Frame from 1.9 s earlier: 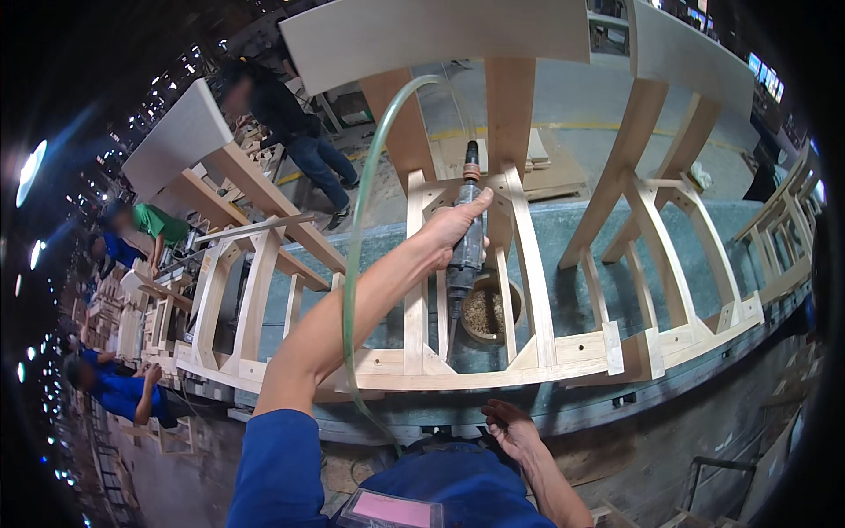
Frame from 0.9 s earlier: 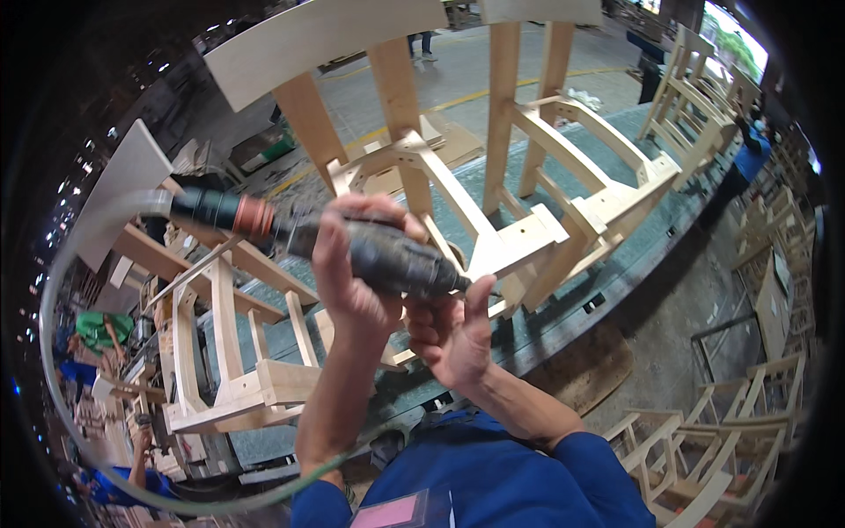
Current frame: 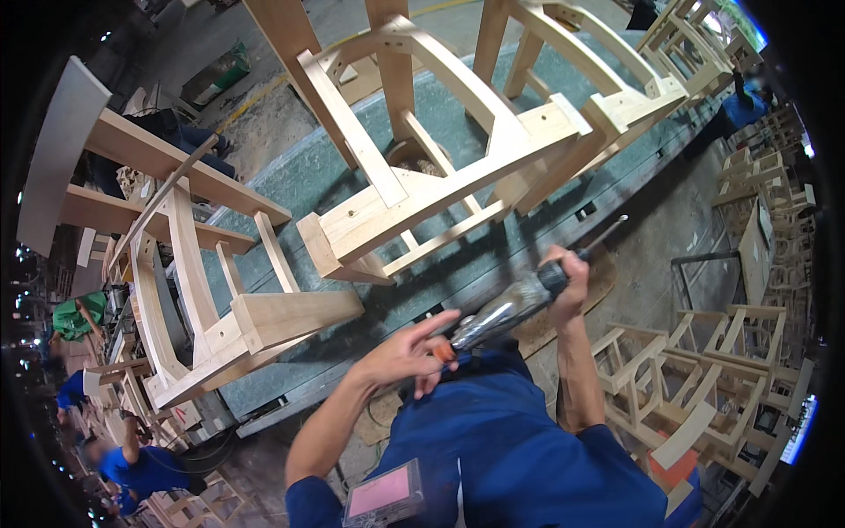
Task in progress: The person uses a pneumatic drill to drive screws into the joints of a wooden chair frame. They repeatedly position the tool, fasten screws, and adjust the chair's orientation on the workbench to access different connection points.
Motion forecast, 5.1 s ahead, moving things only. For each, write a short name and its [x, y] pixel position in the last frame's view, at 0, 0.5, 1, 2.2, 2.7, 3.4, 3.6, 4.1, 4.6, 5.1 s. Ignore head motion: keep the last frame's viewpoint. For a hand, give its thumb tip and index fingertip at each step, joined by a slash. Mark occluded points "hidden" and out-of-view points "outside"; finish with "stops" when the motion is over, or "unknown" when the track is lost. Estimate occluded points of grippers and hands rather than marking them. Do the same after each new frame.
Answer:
pneumatic drill with air hose: [508, 310] [406, 347] [429, 359] [384, 290] [367, 227] [359, 183] [344, 167] [345, 174] [350, 186] [359, 166]
left hand: [441, 367]/[456, 316] [408, 378]/[401, 351] [404, 398]/[385, 375] [391, 375]/[388, 332] [361, 314]/[358, 266] [368, 243]/[300, 209] [334, 234]/[301, 146] [319, 222]/[341, 197] [337, 212]/[312, 193] [351, 198]/[329, 171]
right hand: [569, 256]/[546, 277] [484, 282]/[484, 286] [432, 255]/[438, 256] [515, 213]/[507, 213] [554, 125]/[532, 133] [526, 93]/[505, 95] [513, 101]/[491, 99] [643, 142]/[632, 129] [593, 67]/[579, 64] [582, 63]/[566, 62]

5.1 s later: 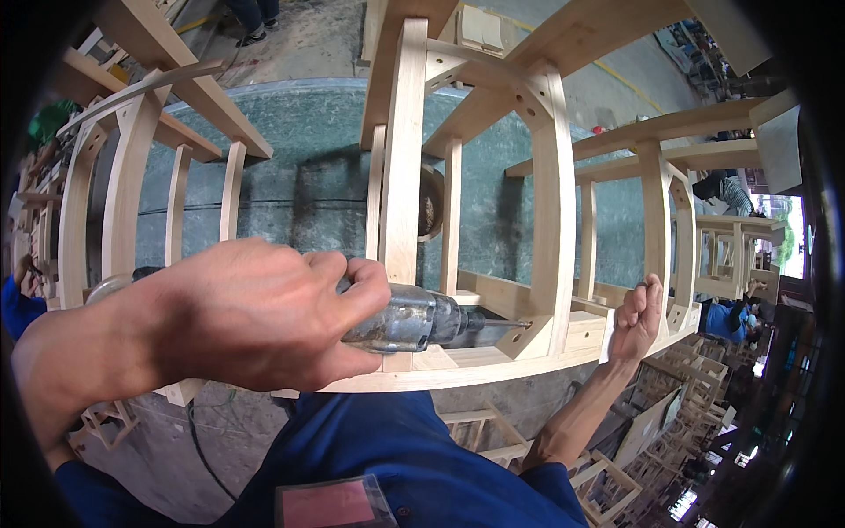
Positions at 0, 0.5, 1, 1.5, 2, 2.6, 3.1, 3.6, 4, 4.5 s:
pneumatic drill with air hose: [393, 319] [413, 310] [422, 307] [362, 348] [402, 454] [465, 489] [699, 498] hidden [760, 337] [630, 230]
left hand: [361, 367]/[349, 283] [376, 353]/[363, 263] [356, 326]/[368, 315] [284, 438]/[316, 403] [353, 493]/[371, 470] [431, 507]/[459, 475] unknown
right hand: [659, 290]/[650, 275] [660, 290]/[652, 273] [655, 297]/[648, 285] [604, 321]/[604, 305] [632, 390]/[614, 380] [634, 368]/[620, 365] [670, 305]/[663, 307] [613, 313]/[604, 311] [482, 360]/[441, 364] [416, 356]/[391, 315]

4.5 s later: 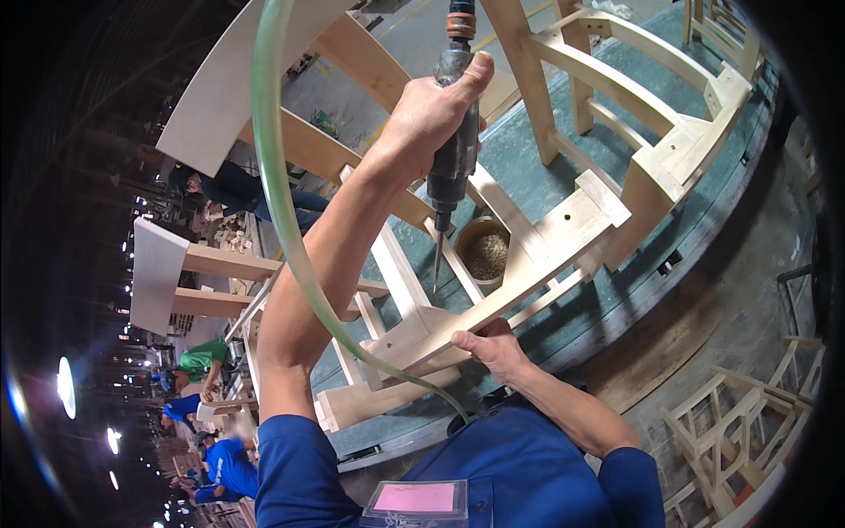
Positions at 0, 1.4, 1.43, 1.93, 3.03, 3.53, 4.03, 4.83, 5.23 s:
pneumatic drill with air hose: [453, 139] [508, 186] [508, 186] [505, 190] [215, 505] [314, 377] [355, 499] [397, 435] [390, 442]
long thin wooden stick: [256, 301] [256, 301] [256, 301] [256, 301] [256, 301] [256, 301] [256, 301] [255, 303] [281, 279]
left hand: [490, 59]/[474, 107] [565, 158]/[524, 184] [565, 157]/[523, 184] [561, 166]/[524, 186] [205, 511]/[185, 466] [257, 521]/[274, 504] [379, 502]/[367, 486] [397, 450]/[396, 435] [391, 449]/[396, 441]
right hand: [453, 337]/[452, 325] [452, 346]/[447, 334] [453, 346]/[448, 334] [456, 340]/[444, 330] [323, 417]/[310, 428] [300, 344]/[298, 372] [335, 509]/[335, 483] [252, 316]/[249, 297] [265, 302]/[270, 290]

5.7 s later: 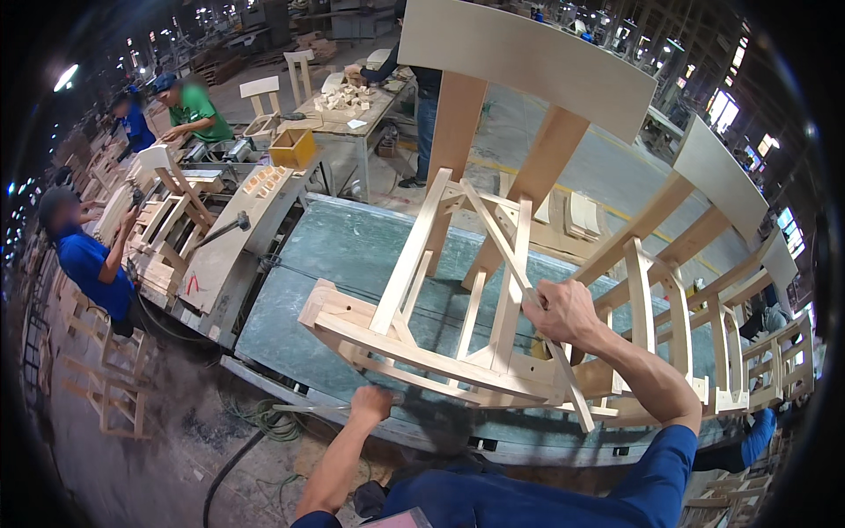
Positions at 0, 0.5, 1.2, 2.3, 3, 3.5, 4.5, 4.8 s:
pneumatic drill with air hose: [385, 401] [383, 402] [386, 395] [389, 409] [381, 416] [383, 421] [379, 416] [392, 404]
long thin wooden stick: [526, 290] [523, 273] [479, 280] [469, 292] [539, 244] [607, 262] [472, 210] [477, 208]
left hand: [383, 403]/[385, 401] [387, 404]/[387, 405] [379, 398]/[388, 391] [386, 413]/[388, 406] [385, 429]/[380, 408] [385, 444]/[366, 412] [381, 428]/[370, 421] [413, 402]/[411, 406]
right hand: [530, 302]/[547, 305] [521, 281]/[534, 281] [509, 278]/[518, 279] [501, 278]/[503, 312] [593, 273]/[603, 274] [649, 298]/[650, 296] [634, 258]/[611, 260] [613, 451]/[606, 450]

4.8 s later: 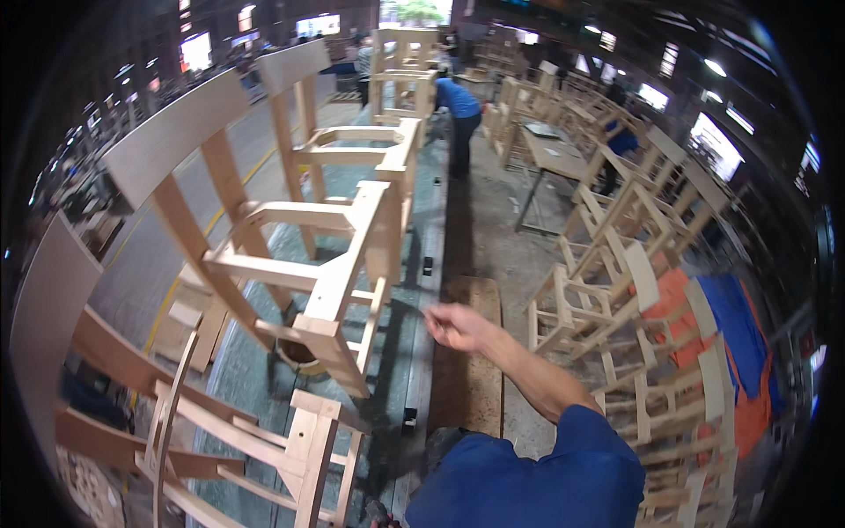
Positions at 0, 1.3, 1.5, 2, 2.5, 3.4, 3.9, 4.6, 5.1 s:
pneumatic drill with air hose: [378, 515] [391, 503] [401, 504] [363, 516] [302, 470] [301, 464] [300, 467] [286, 474] [273, 465]
long thin wooden stick: [166, 422] [166, 422] [166, 422] [166, 422] [166, 422] [166, 422] [174, 435] [150, 428] [149, 439]
left hand: [372, 497]/[379, 496] [370, 503]/[372, 495] [392, 503]/[388, 496] [348, 522]/[343, 505] [307, 484]/[302, 468] [311, 472]/[304, 462] [311, 475]/[302, 467] [291, 488]/[285, 469] [276, 486]/[271, 463]
right hand: [421, 308]/[419, 318] [313, 295]/[305, 309] [249, 336]/[251, 340] [232, 363]/[238, 366] [224, 413]/[234, 411] [240, 405]/[248, 403] [183, 418]/[178, 407] [156, 394]/[156, 379] [174, 376]/[192, 391]

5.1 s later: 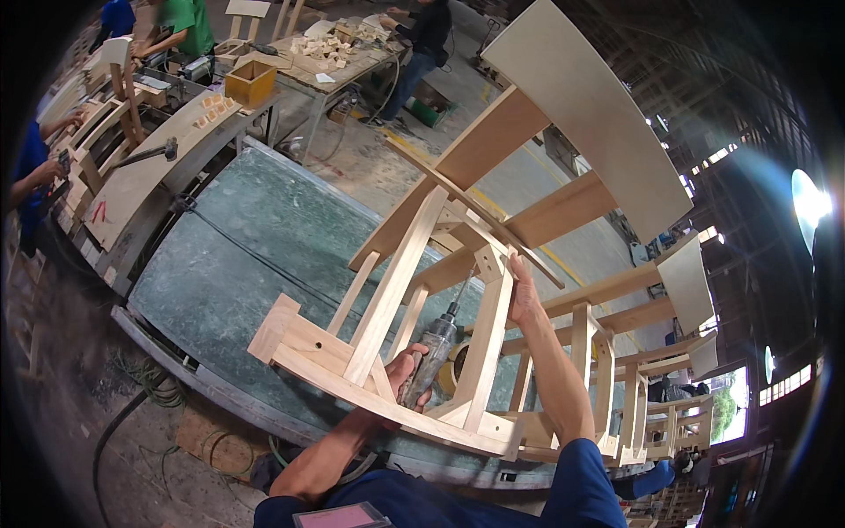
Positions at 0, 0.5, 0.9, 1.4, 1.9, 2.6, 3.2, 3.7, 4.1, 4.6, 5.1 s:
pneumatic drill with air hose: [430, 359] [440, 357] [449, 352] [454, 348] [450, 349] hidden hidden [400, 337] [404, 344] [406, 341] [410, 332]
left hand: [406, 355]/[427, 353] [427, 351]/[444, 348] [438, 347]/[451, 344] [439, 347]/[450, 342] [447, 343]/[461, 337] [416, 347]/[424, 342] [405, 357]/[419, 351] [403, 377]/[391, 339] [369, 342]/[390, 332] [374, 338]/[395, 329] [378, 325]/[398, 317]
right hand: [515, 252]/[490, 263] [509, 255]/[488, 264] [508, 255]/[487, 262] [507, 258]/[486, 263] [514, 257]/[490, 263] [538, 262]/[529, 254] [491, 250]/[485, 249] [448, 241]/[449, 250] [443, 233]/[442, 244] [438, 234]/[436, 243] [450, 211]/[446, 235]

